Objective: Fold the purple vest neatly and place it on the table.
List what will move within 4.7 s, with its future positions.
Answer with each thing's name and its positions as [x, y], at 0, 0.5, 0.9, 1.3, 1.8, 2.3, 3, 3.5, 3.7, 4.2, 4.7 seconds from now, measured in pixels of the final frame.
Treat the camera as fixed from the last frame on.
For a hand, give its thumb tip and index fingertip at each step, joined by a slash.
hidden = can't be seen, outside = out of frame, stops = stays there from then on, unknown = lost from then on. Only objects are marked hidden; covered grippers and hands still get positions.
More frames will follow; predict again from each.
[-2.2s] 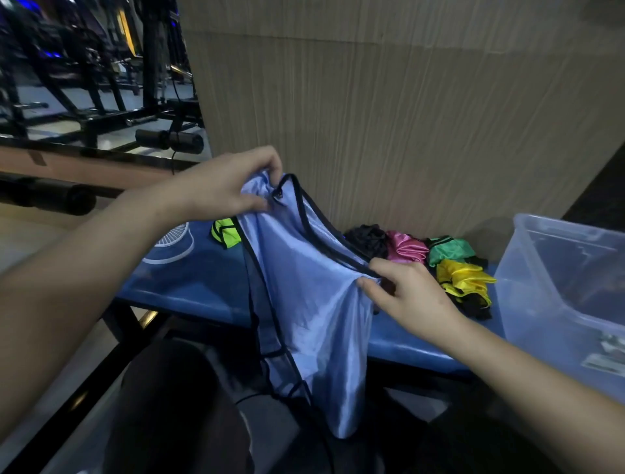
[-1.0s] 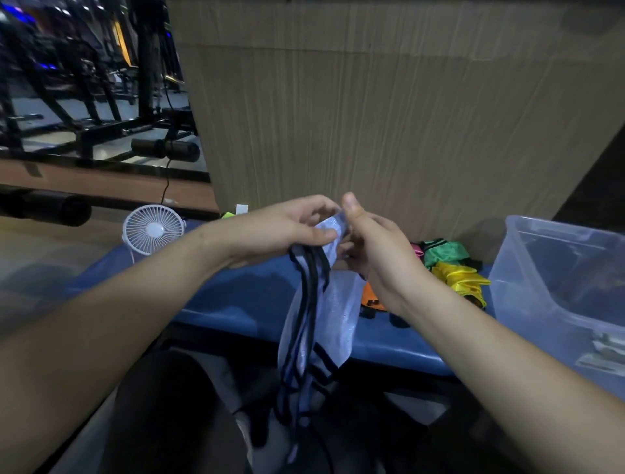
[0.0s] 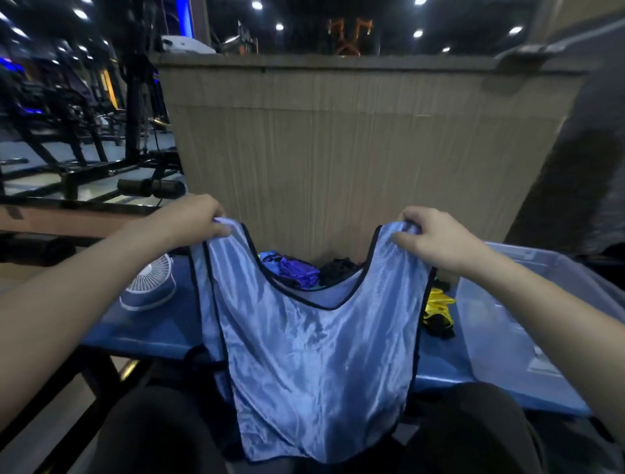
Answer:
light purple satin vest: [317, 357] [314, 350] [310, 353] [311, 359] [314, 334] [321, 346] [334, 349] [323, 343] [316, 355] [297, 353] [315, 347]
left hand: [229, 231]/[208, 231] [234, 204]/[251, 203] [241, 220]/[237, 201] [233, 214]/[227, 216] [218, 171]/[219, 180] [244, 206]/[238, 195] [235, 244]/[269, 227] [197, 222]/[243, 239] [205, 223]/[249, 238] [259, 233]/[302, 220] [293, 252]/[328, 225]
right hand: [394, 234]/[405, 239] [404, 217]/[421, 211] [393, 217]/[412, 220] [384, 212]/[388, 214] [414, 184]/[429, 198] [412, 190]/[418, 201] [407, 186]/[412, 200] [418, 192]/[420, 204] [405, 208]/[402, 218] [358, 231]/[351, 234] [327, 235]/[314, 235]

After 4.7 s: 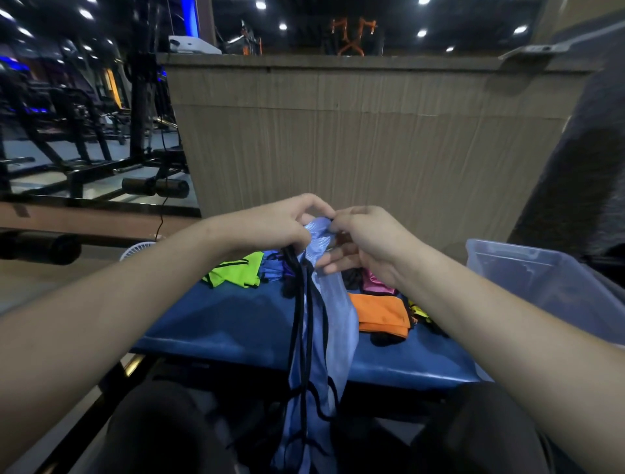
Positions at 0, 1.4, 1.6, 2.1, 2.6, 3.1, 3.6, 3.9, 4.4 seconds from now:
light purple satin vest: [320, 342] [334, 346] [330, 343] [284, 321] [288, 333] [282, 335] [282, 331] [283, 331] [281, 339]
left hand: [299, 248]/[334, 223] [323, 256]/[302, 235] [305, 237]/[300, 230] [290, 210]/[289, 204] [292, 203]/[289, 215] [291, 208]/[288, 197] [289, 216]/[288, 216] stops
right hand: [332, 232]/[319, 232] [304, 226]/[325, 216] [299, 244]/[309, 228] [313, 302]/[317, 251] [305, 320]/[318, 310] [306, 317]/[291, 281] [298, 286]/[302, 235] [295, 286]/[300, 249] [287, 318]/[295, 318]

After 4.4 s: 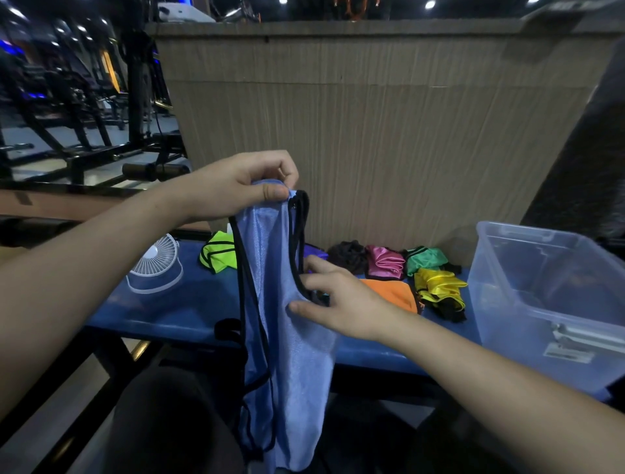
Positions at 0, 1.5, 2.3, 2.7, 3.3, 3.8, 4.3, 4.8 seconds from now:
light purple satin vest: [283, 327] [303, 268] [290, 227] [298, 226] [290, 188] [303, 205] [296, 268] [300, 294]
left hand: [288, 193]/[288, 194] [258, 122]/[259, 111] [266, 89]/[271, 53] outside [257, 54]/[260, 47] [278, 115]/[280, 112] [279, 189]/[285, 186] [285, 302]/[292, 303]
right hand: [290, 305]/[298, 305] [345, 234]/[363, 240] [344, 184]/[352, 184] [357, 156]/[371, 160] [321, 147]/[331, 147] [331, 182]/[334, 181] [341, 245]/[340, 236] [340, 297]/[337, 289]

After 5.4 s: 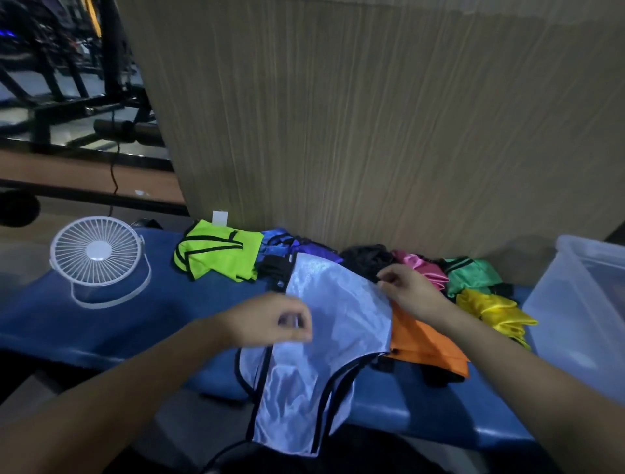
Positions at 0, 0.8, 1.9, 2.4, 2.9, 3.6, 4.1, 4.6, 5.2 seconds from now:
light purple satin vest: [317, 347] [313, 334] [262, 372] [263, 317] [269, 291] [259, 328] [262, 331] [256, 346] [252, 343]
left hand: [313, 337]/[310, 335] [301, 256]/[296, 253] [159, 250]/[146, 249] [223, 237]/[218, 233] [238, 228]/[235, 226] [217, 353]/[209, 350] [251, 325]/[262, 289] [243, 336]/[250, 300] [226, 325]/[222, 306]
right hand: [379, 283]/[378, 278] [363, 274]/[374, 268] [350, 242]/[361, 256] [313, 237]/[318, 245] [315, 230]/[313, 233] [301, 372]/[310, 360] [269, 346]/[289, 315] [264, 350]/[268, 309] [285, 330]/[288, 311]

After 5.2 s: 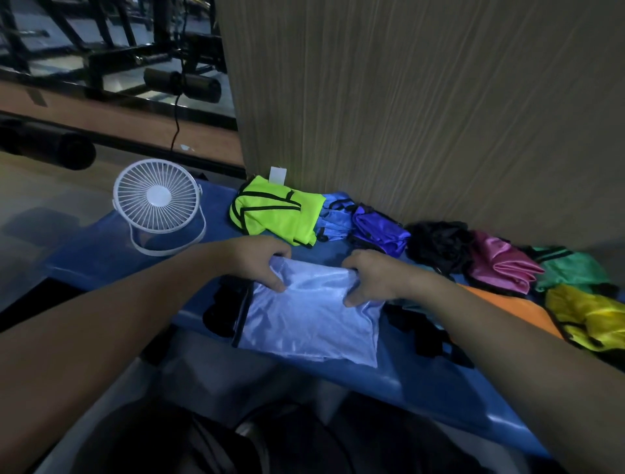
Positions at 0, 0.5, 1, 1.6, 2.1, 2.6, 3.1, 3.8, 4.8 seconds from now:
light purple satin vest: [311, 313] [307, 313] [308, 334] [313, 337] [323, 323] [331, 307] [341, 305] [372, 304] [369, 356]
left hand: [284, 289]/[281, 270] [260, 290]/[273, 278] [265, 345]/[269, 326] [273, 321]/[280, 312] [310, 320]/[309, 320] [316, 287]/[295, 261] [333, 294]/[335, 260] [335, 293]/[343, 272] [346, 353]/[337, 329]
right hand: [346, 304]/[350, 284] [358, 302]/[349, 288] [355, 351]/[348, 330] [354, 345]/[361, 342] [334, 294]/[339, 287] [338, 288]/[344, 261] [346, 293]/[360, 254] [374, 302]/[372, 284] [346, 351]/[357, 316]

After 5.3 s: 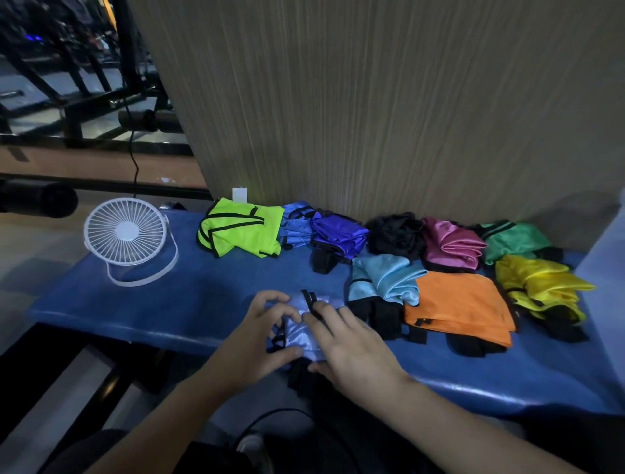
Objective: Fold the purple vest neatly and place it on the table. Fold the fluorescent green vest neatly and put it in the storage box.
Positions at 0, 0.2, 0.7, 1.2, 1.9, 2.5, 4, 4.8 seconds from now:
light purple satin vest: [308, 330] [312, 308] [321, 290] [313, 288] [322, 290] [322, 290] [322, 290] hidden
fluorescent green vest: [241, 228] [241, 228] [241, 228] [241, 228] [231, 223] [212, 250] [247, 420] [290, 470]
left hand: [300, 352]/[298, 323] [307, 321]/[309, 296] [316, 303]/[318, 281] [267, 278]/[270, 267] [225, 213]/[213, 209] [207, 234]/[205, 236] [240, 216]/[247, 184] [300, 208]/[300, 207]
right hand: [311, 378]/[309, 318] [322, 337]/[322, 293] [331, 320]/[332, 281] [303, 290]/[307, 263] [236, 243]/[236, 205] [230, 251]/[219, 232] [251, 294]/[264, 199] [300, 246]/[279, 245]

